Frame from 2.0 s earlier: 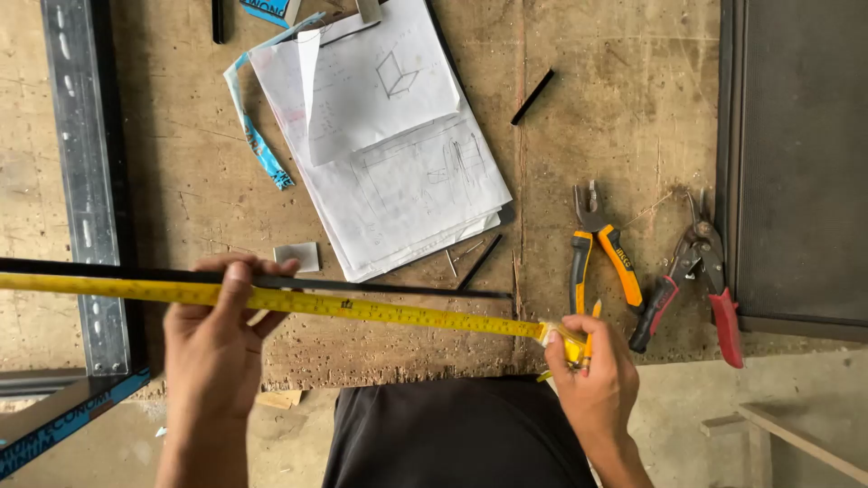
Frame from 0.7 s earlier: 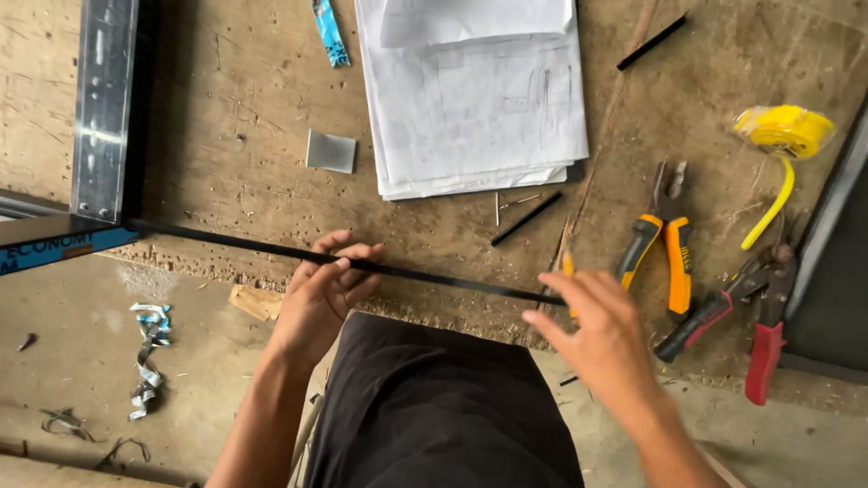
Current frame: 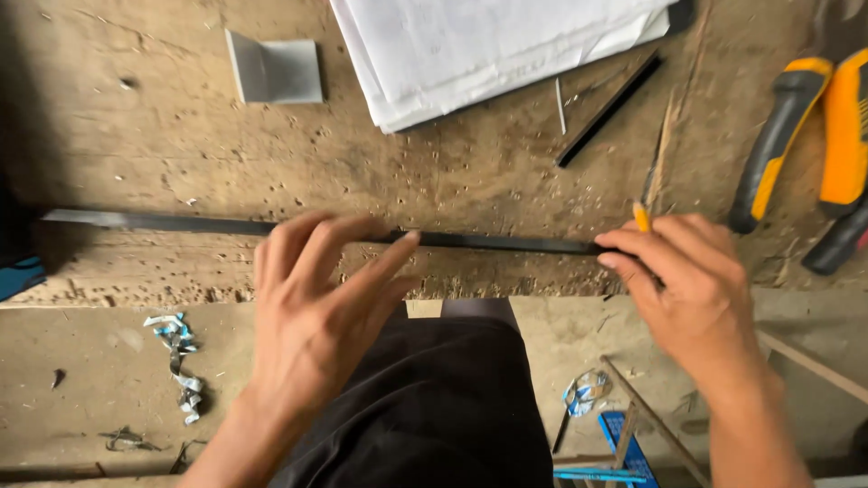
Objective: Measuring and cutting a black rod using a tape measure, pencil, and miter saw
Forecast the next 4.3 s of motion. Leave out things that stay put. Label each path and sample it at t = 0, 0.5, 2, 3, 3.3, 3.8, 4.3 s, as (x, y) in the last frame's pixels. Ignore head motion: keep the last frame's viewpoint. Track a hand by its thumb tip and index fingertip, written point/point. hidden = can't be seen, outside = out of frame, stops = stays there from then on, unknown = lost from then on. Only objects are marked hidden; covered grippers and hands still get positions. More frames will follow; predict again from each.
long black metal rod: (355, 235) (362, 227) (357, 237) (355, 229) (345, 228) (339, 227) (338, 226)
yellow pencil: (642, 220) (667, 231) (666, 234) (698, 278) (591, 292) (568, 268) (561, 264)
left hand: (412, 271)/(409, 235) (402, 213)/(420, 208) (339, 256)/(293, 204) (486, 226)/(475, 222) (470, 225)/(459, 229) (460, 220)/(452, 226) (447, 216)/(445, 228)
right hand: (600, 258)/(604, 237) (606, 231)/(612, 226) (611, 238)/(614, 232) (701, 273)/(695, 336) (580, 292)/(586, 272) (561, 248)/(558, 259) (554, 243)/(554, 251)

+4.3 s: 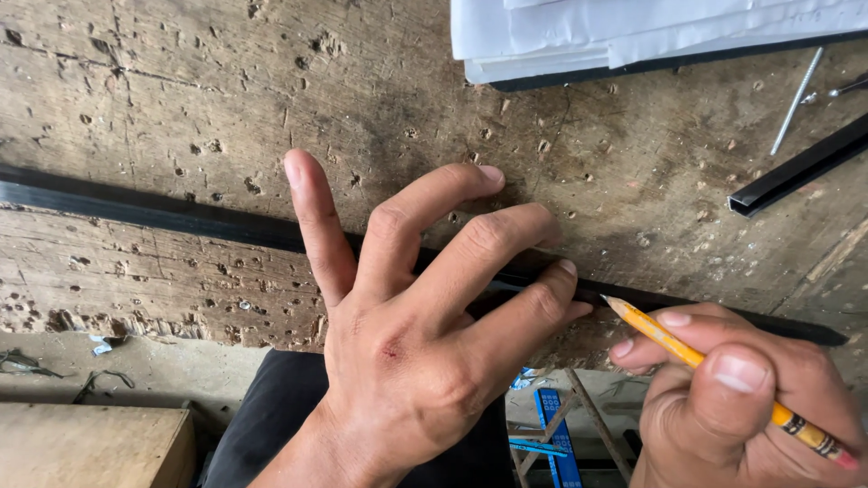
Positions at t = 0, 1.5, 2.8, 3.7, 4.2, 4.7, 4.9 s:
long black metal rod: (353, 244) (371, 243) (374, 223) (372, 221) (375, 229) (390, 262) (390, 258)
yellow pencil: (726, 375) (712, 357) (731, 346) (732, 347) (777, 349) (745, 367) (727, 364)
left hand: (571, 273)/(553, 286) (618, 303)/(597, 280) (625, 275)/(641, 240) (621, 273)/(637, 241) (617, 280)/(637, 253) (598, 306)/(619, 304) (590, 299)/(619, 302)
right hand: (746, 354)/(688, 332) (754, 330)/(681, 315) (784, 324)/(709, 313) (777, 319)/(702, 308) (833, 337)/(752, 324) (798, 343)/(718, 329) (762, 333)/(692, 326)

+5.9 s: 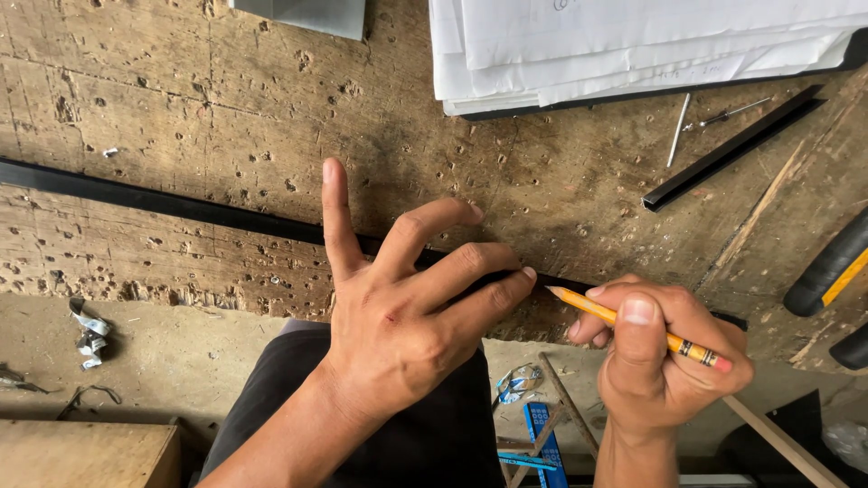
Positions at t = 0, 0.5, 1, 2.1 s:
yellow pencil: (637, 327) (634, 320) (629, 326) (728, 175)
left hand: (509, 277)/(533, 271) (508, 272)/(529, 273) (510, 275)/(529, 272) (504, 281)/(505, 261)
right hand: (641, 293)/(600, 295) (642, 287)/(600, 287) (631, 290)/(593, 294) (820, 254)/outside

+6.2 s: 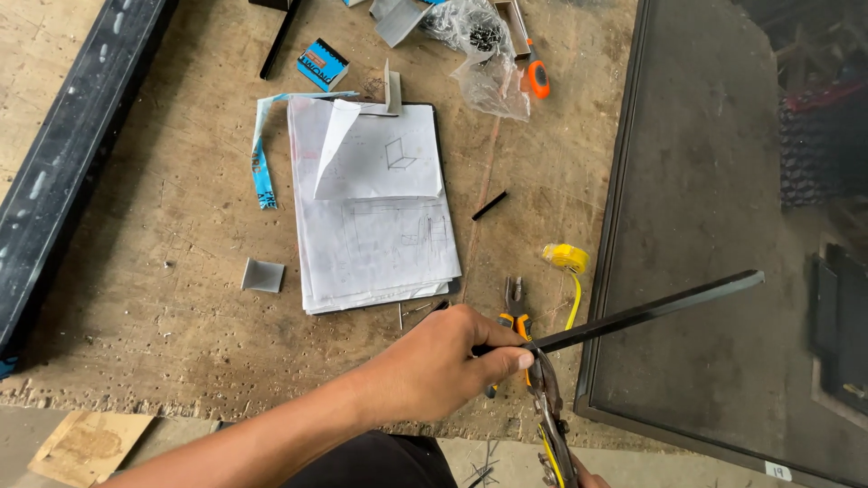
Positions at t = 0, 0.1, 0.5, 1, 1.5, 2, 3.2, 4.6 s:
long black metal rod: (522, 347) (521, 348) (510, 324) (546, 334) (547, 334) (547, 330) (540, 330) (510, 296)
red-handled tin snips: hidden hidden (546, 403) (553, 411) (563, 423) (570, 424) (573, 430) (504, 345)
left hand: (528, 357)/(515, 386) (528, 358)/(504, 386) (523, 334)/(507, 366) (541, 336)/(516, 381) (543, 339)/(523, 386) (547, 337)/(534, 380) (540, 338)/(522, 376) (508, 301)/(534, 316)

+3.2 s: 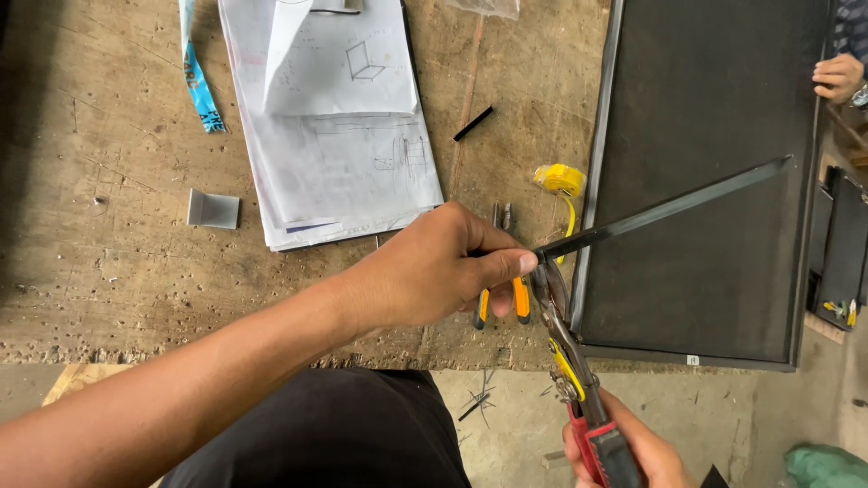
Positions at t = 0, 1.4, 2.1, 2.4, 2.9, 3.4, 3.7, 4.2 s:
long black metal rod: (536, 253) (499, 212) (512, 338) (478, 271) (451, 270) (382, 333) (322, 321) (197, 287)
red-handled tin snips: (570, 359) (497, 277) (494, 259) (494, 259) (494, 259) (494, 259) (494, 259) (475, 267)
left hand: (535, 262)/(515, 306) (496, 218)/(528, 235) (563, 358)/(554, 363) (489, 285)/(497, 288) (456, 285)/(452, 301) (431, 336)/(450, 294) (389, 310)/(384, 264) (283, 271)/(277, 237)
right hand: (595, 402)/(566, 409) (451, 319)/(518, 281) (568, 184)/(553, 228) (642, 300)/(573, 282) (571, 213)/(525, 244) (508, 156)/(523, 187) (482, 223)/(486, 230) (449, 310)/(455, 314)

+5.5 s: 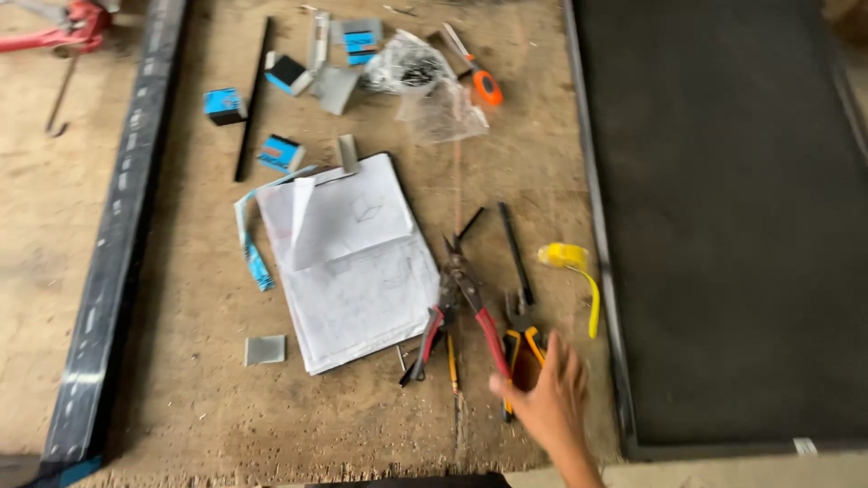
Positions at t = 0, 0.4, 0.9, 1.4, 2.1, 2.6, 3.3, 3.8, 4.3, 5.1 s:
long black metal rod: hidden (308, 482) (278, 468) outside outside outside outside outside outside outside
orange and black pliers: (522, 339) (555, 365) (540, 368) (593, 393) (525, 452) (501, 457) (455, 469) (486, 482) (493, 484) outside
left hand: outside/(285, 453) (339, 462)/(371, 429) (309, 459)/(342, 443) outside/(306, 487) outside outside outside outside outside outside
right hand: (495, 379)/(552, 330) (579, 405)/(588, 365) (546, 419)/(585, 358) (599, 424)/(589, 394) (563, 433)/(571, 417) unknown

